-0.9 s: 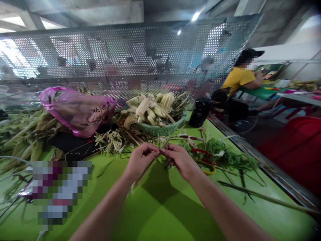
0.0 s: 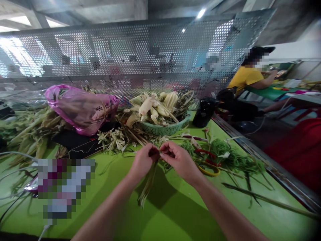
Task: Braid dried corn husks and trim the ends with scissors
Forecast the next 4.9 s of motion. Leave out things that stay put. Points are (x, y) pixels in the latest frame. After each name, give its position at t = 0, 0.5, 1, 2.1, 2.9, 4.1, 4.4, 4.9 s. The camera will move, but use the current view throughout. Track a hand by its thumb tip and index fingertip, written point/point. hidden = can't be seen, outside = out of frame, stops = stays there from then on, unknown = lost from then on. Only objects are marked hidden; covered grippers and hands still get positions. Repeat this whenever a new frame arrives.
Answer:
corn husk bundle: (151, 174) (153, 171) (153, 172) (154, 175) (148, 168) (150, 173) (149, 173) (159, 179)
left hand: (158, 156)/(158, 154) (161, 153)/(158, 152) (160, 152)/(157, 151) (153, 152)/(159, 151) (155, 149)/(155, 150) (156, 145)/(153, 149) (155, 147)/(151, 149) (160, 151)/(156, 150)
right hand: (162, 154)/(161, 151) (167, 149)/(164, 148) (164, 153)/(163, 155) (163, 152)/(158, 149) (167, 153)/(166, 154) (165, 155)/(167, 157) (159, 154)/(163, 157) (160, 151)/(163, 155)

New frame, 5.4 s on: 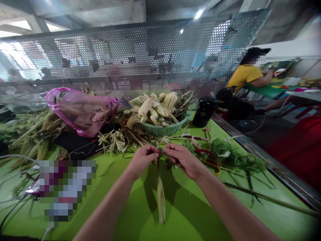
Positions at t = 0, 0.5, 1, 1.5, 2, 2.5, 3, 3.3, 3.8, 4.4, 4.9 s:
right hand: (164, 148)/(166, 153) (168, 149)/(165, 148) (165, 152)/(163, 153) (163, 154)/(160, 149) (161, 154)/(161, 154) (161, 155)/(162, 156) (162, 155)/(163, 156) (163, 154)/(163, 155) (162, 153)/(163, 154) stops

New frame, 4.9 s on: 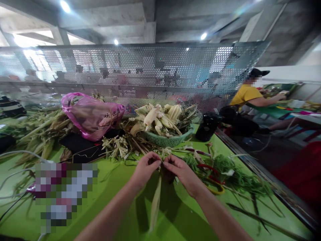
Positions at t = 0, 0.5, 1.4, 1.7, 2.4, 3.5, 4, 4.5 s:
corn husk bundle: (159, 189) (165, 179) (150, 179) (158, 170) (156, 164) (151, 169) (146, 171) (144, 168)
tangle of green twine: (224, 165) (224, 165) (224, 165) (224, 165) (224, 165) (224, 165) (190, 165) hidden
left hand: (161, 162)/(160, 162) (155, 155)/(153, 156) (157, 155)/(154, 157) (157, 161)/(160, 163) (156, 163)/(158, 167) (160, 161)/(157, 166) (155, 157)/(152, 163) (151, 154)/(150, 159)
right hand: (163, 163)/(166, 165) (164, 164)/(165, 165) (162, 162)/(161, 165) (162, 162)/(161, 160) unknown

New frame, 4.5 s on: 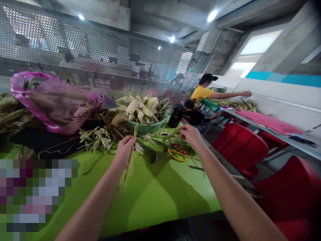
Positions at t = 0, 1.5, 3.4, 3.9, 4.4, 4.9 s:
corn husk bundle: (131, 151) (129, 151) (132, 150) (135, 150) (141, 144) (144, 143)
red and yellow handled scissors: (177, 151) (183, 168) (157, 160) (182, 158) (187, 157) (187, 157)
left hand: (137, 138)/(136, 143) (134, 135)/(133, 140) (136, 135)/(135, 139) (141, 140)/(140, 140) (145, 144)/(146, 144) (147, 142)/(145, 146)

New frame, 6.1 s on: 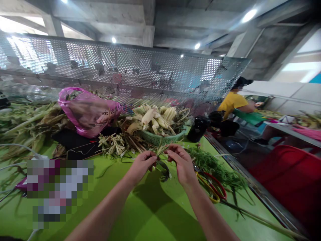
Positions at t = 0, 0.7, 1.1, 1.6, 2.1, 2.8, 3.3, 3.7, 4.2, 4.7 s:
corn husk bundle: (157, 155) (158, 158) (159, 157) (149, 156) (149, 155) (153, 156) (146, 164) (143, 154) (152, 160) (154, 142)
left hand: (156, 157)/(155, 160) (160, 159)/(156, 163) (160, 160)/(157, 164) (152, 152)/(150, 158) (154, 154)/(152, 158) (152, 160)/(152, 163) (148, 149)/(145, 152) (134, 140)/(126, 135) (150, 154)/(148, 161) (149, 147)/(150, 154)
right hand: (166, 149)/(166, 146) (168, 151)/(167, 150) (169, 150)/(168, 149) (159, 157)/(161, 160) (157, 157)/(157, 154) (157, 156)/(158, 157) (157, 155)/(158, 154) (158, 158)/(157, 156) (167, 149)/(167, 147) (158, 155)/(157, 152)

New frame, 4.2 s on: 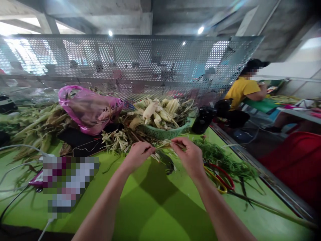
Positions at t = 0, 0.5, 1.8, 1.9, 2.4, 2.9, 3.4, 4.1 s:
corn husk bundle: (157, 154) (159, 135) (154, 143) (155, 144) (163, 142) (156, 143) (159, 142) (165, 142)
left hand: (155, 148)/(153, 155) (153, 141)/(155, 148) (150, 142)/(149, 147) (151, 141)/(150, 146) (159, 147)/(159, 152) (153, 142)/(151, 148) (156, 147)/(156, 150) (163, 151)/(162, 154)
right hand: (173, 142)/(173, 140) (163, 148)/(163, 145) (168, 157)/(170, 158) (168, 156)/(169, 156) (186, 137)/(186, 139) (177, 143)/(177, 147) (170, 155)/(170, 157) (174, 142)/(170, 139)

